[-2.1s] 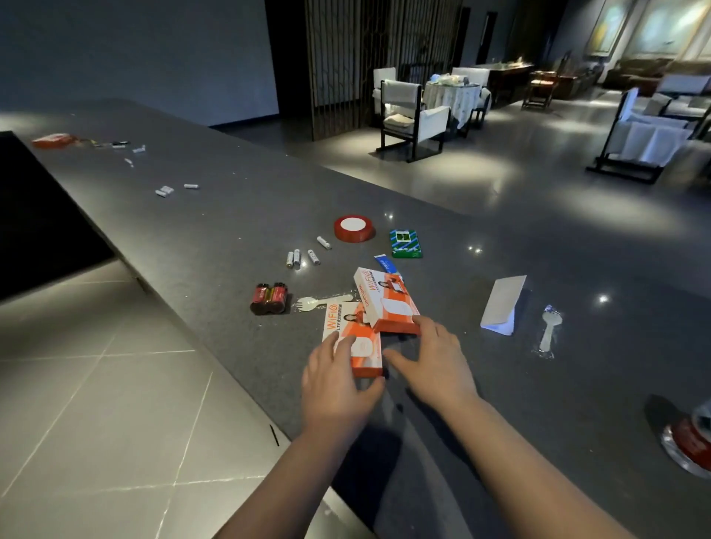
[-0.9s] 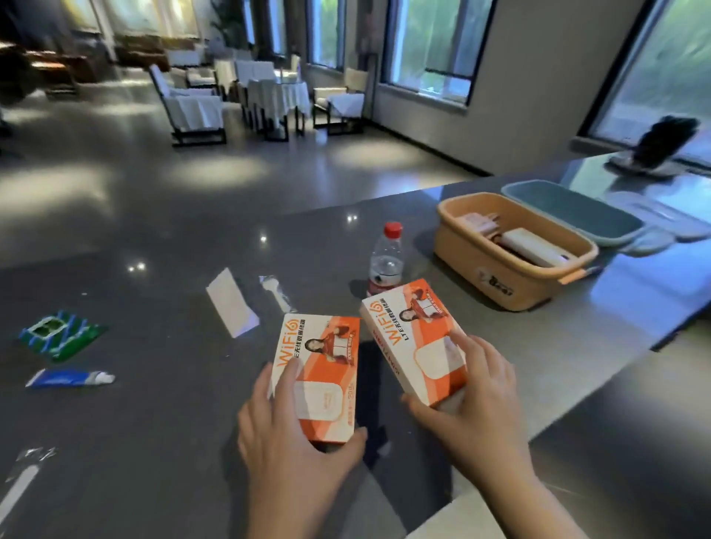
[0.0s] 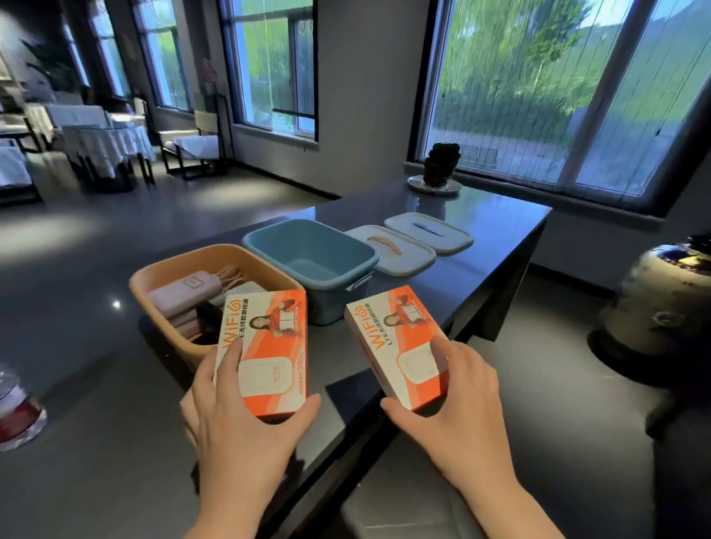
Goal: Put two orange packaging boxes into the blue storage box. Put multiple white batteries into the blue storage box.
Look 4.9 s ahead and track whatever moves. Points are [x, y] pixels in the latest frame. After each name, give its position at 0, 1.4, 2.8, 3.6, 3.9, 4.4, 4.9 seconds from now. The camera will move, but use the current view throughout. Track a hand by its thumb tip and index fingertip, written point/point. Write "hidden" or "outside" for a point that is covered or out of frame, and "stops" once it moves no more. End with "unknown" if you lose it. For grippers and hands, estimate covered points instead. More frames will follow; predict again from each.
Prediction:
orange and white WiFi box: [264, 351] [277, 209] [306, 241] [290, 257] [292, 256] [323, 229] hidden
orange and white WiFi box: [398, 345] [301, 246] hidden [302, 262] [302, 262] hidden hidden
left hand: [321, 398]/[241, 333] [296, 243]/[243, 222] [318, 262]/[291, 222] [303, 263]/[275, 239] [302, 263]/[276, 240] [274, 260]/[262, 250] [205, 511]/outside
right hand: [384, 407]/[429, 332] [321, 260]/[301, 233] [325, 264]/[285, 245] [298, 271]/[280, 257] [299, 268]/[281, 259] [287, 258]/[264, 243] [252, 419]/[177, 410]

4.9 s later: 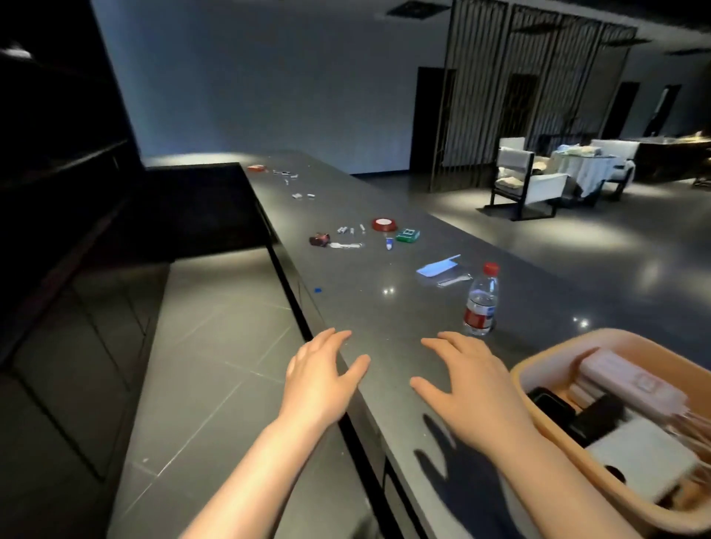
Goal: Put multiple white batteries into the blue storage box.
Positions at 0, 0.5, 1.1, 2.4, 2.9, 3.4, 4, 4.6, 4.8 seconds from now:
left hand: [365, 351]/[349, 325] [229, 291]/[225, 272] [234, 232]/[229, 222] [251, 186]/[252, 181] [286, 190]/[285, 187] [305, 199]/[306, 195] [300, 198]/[305, 195] [295, 197]/[295, 193] [294, 197]/[296, 192]
right hand: [409, 372]/[418, 329] [259, 294]/[271, 267] [256, 234]/[262, 219] [272, 191]/[276, 184] [300, 191]/[304, 188] [310, 198]/[315, 194] [306, 196]/[307, 197] [300, 199]/[307, 192] [298, 199]/[303, 193]

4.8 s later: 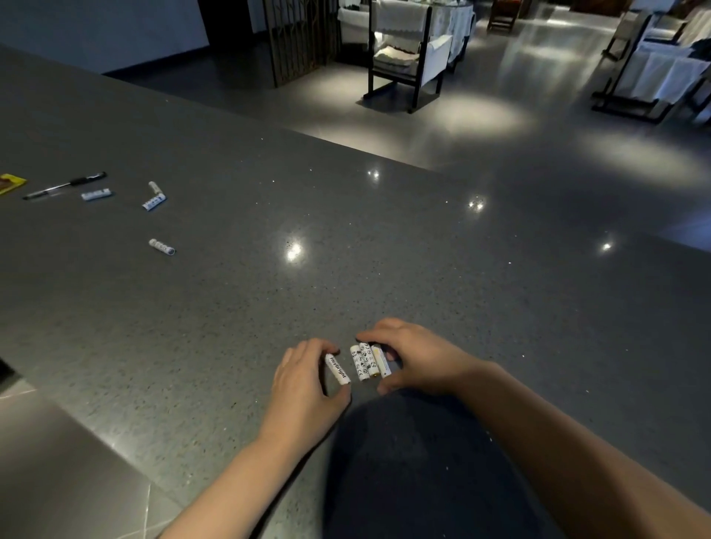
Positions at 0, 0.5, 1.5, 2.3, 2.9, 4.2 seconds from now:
pair of white batteries: [347, 366] [355, 364] outside hidden hidden hidden
pair of white batteries: [375, 360] [376, 362] outside hidden hidden hidden
left hand: [346, 386]/[339, 354] [373, 390]/[370, 338] outside unknown
right hand: [376, 388]/[354, 334] [367, 382]/[363, 347] outside unknown

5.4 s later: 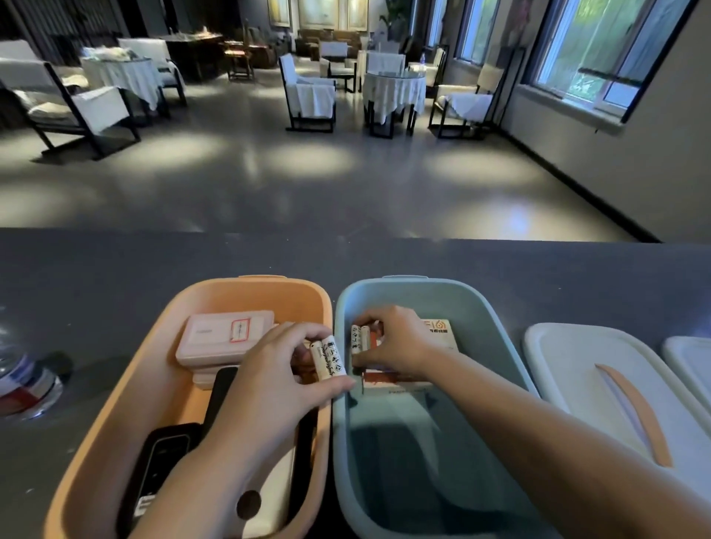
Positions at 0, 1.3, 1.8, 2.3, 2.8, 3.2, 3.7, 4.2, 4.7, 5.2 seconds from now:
pair of white batteries: [327, 359] [369, 375] [376, 368] [359, 348] [359, 353] [359, 360] [359, 360] hidden hidden hidden
pair of white batteries: [360, 340] hidden [352, 369] [352, 369] [352, 369] [352, 369] [352, 369] hidden hidden hidden
left hand: [355, 388]/[337, 336] [403, 411]/[387, 347] [385, 414]/[372, 329] [347, 385]/[342, 351] [347, 385]/[342, 355] [331, 366]/[329, 346] outside unknown
right hand: [353, 361]/[353, 324] [369, 372]/[374, 384] [365, 369]/[389, 383] [351, 343]/[371, 354] [347, 354]/[359, 340] [379, 346]/[376, 343] outside/[167, 519] unknown

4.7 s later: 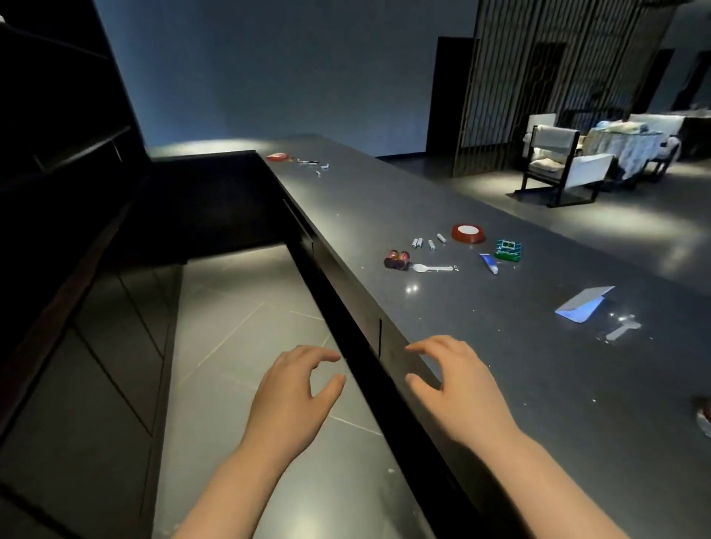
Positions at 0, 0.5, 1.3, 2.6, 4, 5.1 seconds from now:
pair of white batteries: [418, 242] [418, 242] [416, 240] [417, 244] [560, 354] hidden
pair of white batteries: [437, 241] [437, 241] [437, 250] [425, 249] [577, 393] hidden
left hand: [342, 375]/[343, 357] [383, 254]/[385, 246] [418, 245]/[422, 233] [416, 248]/[423, 239] [533, 363]/[572, 341] unknown
right hand: [408, 372]/[401, 347] [428, 264]/[424, 253] [442, 240]/[442, 233] [418, 250]/[420, 241] [542, 387]/[595, 366] unknown

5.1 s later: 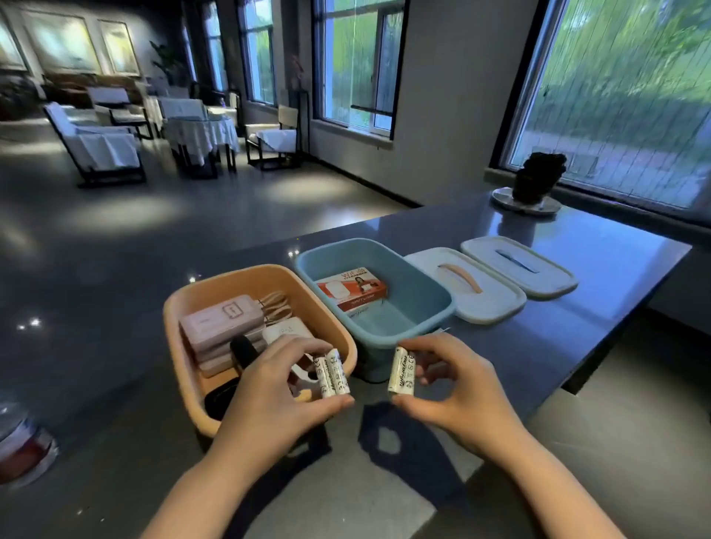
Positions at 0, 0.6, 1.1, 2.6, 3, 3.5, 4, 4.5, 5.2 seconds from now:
pair of white batteries: [331, 374] [348, 295] [338, 294] [367, 291] [358, 292] [343, 296] [327, 300] [324, 302] [354, 279]
pair of white batteries: [402, 371] [373, 301] [339, 343] [335, 331] stops
left hand: [352, 406]/[340, 358] [369, 309]/[346, 282] [358, 307]/[334, 279] [392, 297]/[369, 273] [378, 302]/[360, 277] [364, 308]/[339, 287] [336, 305]/[321, 289] [333, 300]/[320, 287] [346, 289]/[338, 284]
right hand: [394, 401]/[396, 346] [380, 314]/[359, 290] [346, 351]/[331, 339] [363, 291]/[367, 288] [364, 280]/[363, 282] [377, 271]/[373, 267] [379, 271]/[375, 266] [376, 269]/[373, 264] [369, 291]/[364, 283]

